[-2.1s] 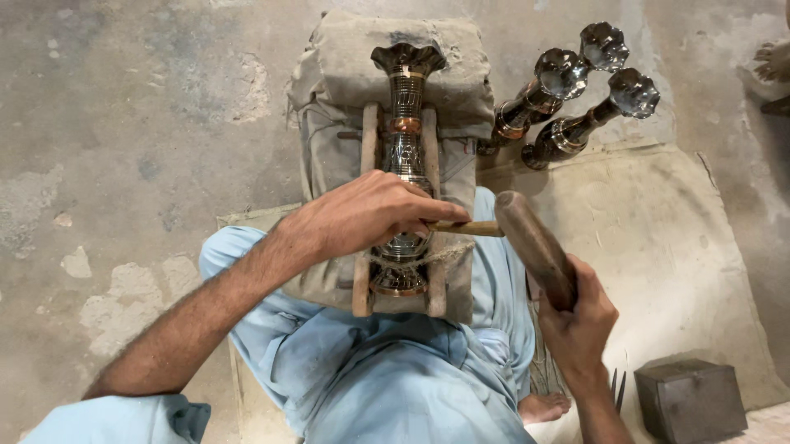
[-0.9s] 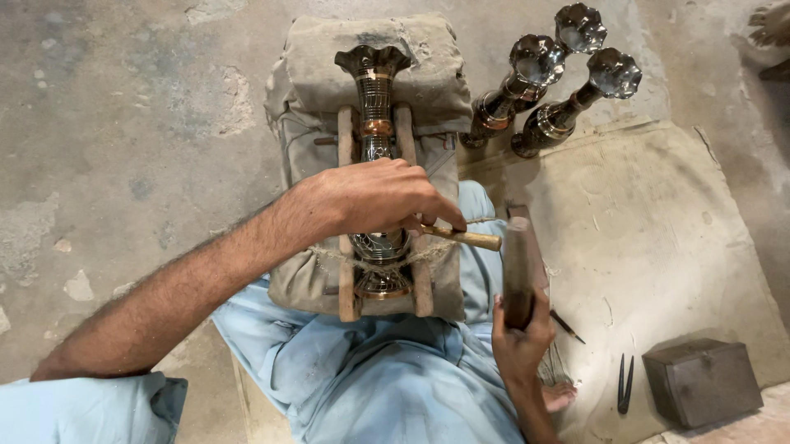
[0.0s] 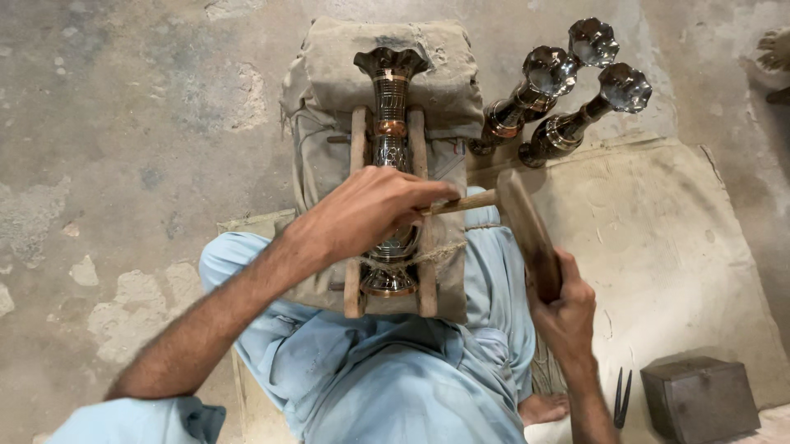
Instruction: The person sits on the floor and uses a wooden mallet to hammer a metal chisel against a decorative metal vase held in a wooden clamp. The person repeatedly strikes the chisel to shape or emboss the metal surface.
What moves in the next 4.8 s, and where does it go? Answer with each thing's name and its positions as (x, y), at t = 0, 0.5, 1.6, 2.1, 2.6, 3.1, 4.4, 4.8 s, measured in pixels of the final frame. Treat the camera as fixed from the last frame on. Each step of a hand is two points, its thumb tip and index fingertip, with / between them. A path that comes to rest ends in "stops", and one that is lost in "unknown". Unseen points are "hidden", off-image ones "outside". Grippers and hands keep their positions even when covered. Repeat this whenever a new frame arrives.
wooden stick mallet: (531, 242) (524, 210) (532, 153) (538, 202) (528, 230) (520, 245) (559, 167) (549, 134)
brass-colored metal chisel: (456, 205) (398, 183) (422, 182) (450, 193) (460, 215) (461, 216) (460, 157) (436, 146)
left hand: (422, 224)/(462, 189) (406, 209)/(391, 162) (413, 212)/(416, 165) (423, 221)/(451, 174) (422, 230)/(466, 203) (426, 223)/(460, 210) (433, 191)/(457, 146) (426, 182)/(433, 135)
right hand: (526, 277)/(544, 250) (538, 226)/(524, 189) (576, 187)/(563, 126) (560, 243)/(578, 193) (529, 272)/(562, 234) (509, 281)/(541, 247) (586, 213)/(598, 156) (586, 167)/(577, 105)

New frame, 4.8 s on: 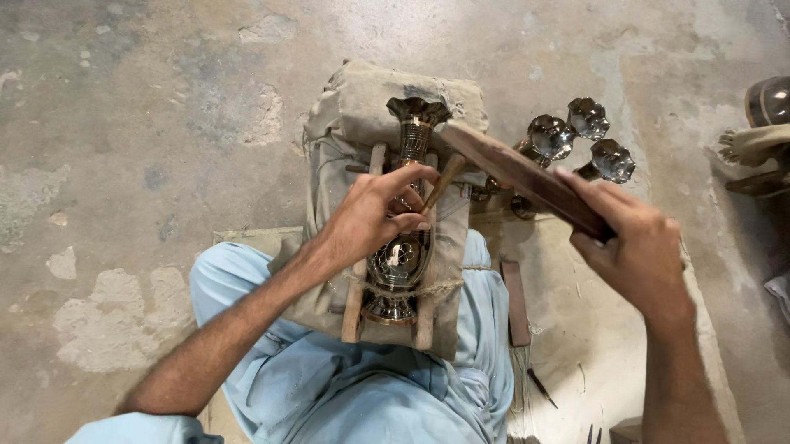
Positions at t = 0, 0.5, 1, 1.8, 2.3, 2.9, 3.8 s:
wooden stick mallet: (543, 190) (555, 178) (567, 226) (538, 273) (602, 233) (562, 196) (549, 146)
brass-colored metal chisel: (441, 186) (437, 185) (468, 215) (469, 204) (471, 207) (459, 197) (417, 189)
left hand: (427, 219)/(439, 176) (425, 222)/(432, 180) (435, 239)/(469, 204) (440, 234)/(465, 198) (441, 233)/(467, 200) (434, 232)/(454, 190) (427, 227)/(413, 185)
right hand: (574, 224)/(571, 168) (582, 211)/(569, 148) (570, 268)/(595, 218) (540, 315)/(556, 267) (573, 277)/(598, 235) (594, 234)/(600, 177) (580, 167)/(536, 108)

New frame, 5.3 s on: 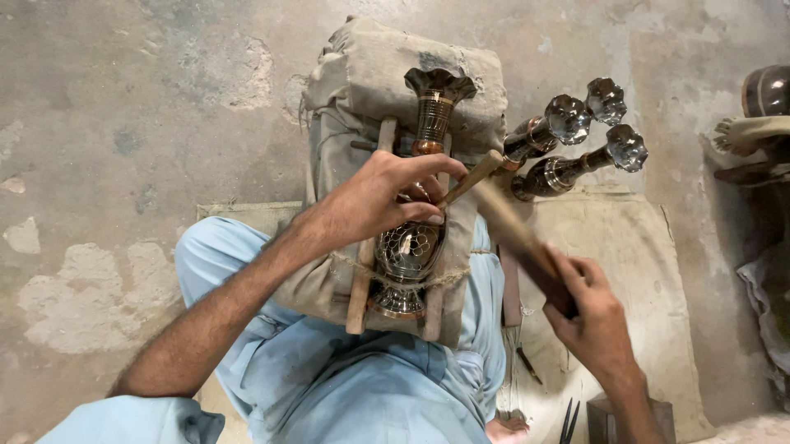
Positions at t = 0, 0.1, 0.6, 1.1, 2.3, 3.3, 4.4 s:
wooden stick mallet: (528, 253) (510, 257) (594, 222) (576, 214) (573, 112) (567, 100) (590, 174)
brass-colored metal chisel: (469, 181) (473, 187) (479, 197) (476, 201) (418, 167) (403, 177) (456, 186)
left hand: (439, 217)/(465, 172) (439, 219)/(469, 176) (444, 221)/(479, 187) (439, 225)/(476, 191) (429, 207)/(416, 161) (422, 213)/(401, 168) (437, 223)/(450, 176)
right hand: (544, 301)/(551, 243) (538, 310)/(537, 249) (594, 270)/(624, 220) (601, 255)/(624, 212) (607, 144)/(574, 69) (598, 140)/(540, 67) (606, 219)/(621, 153)

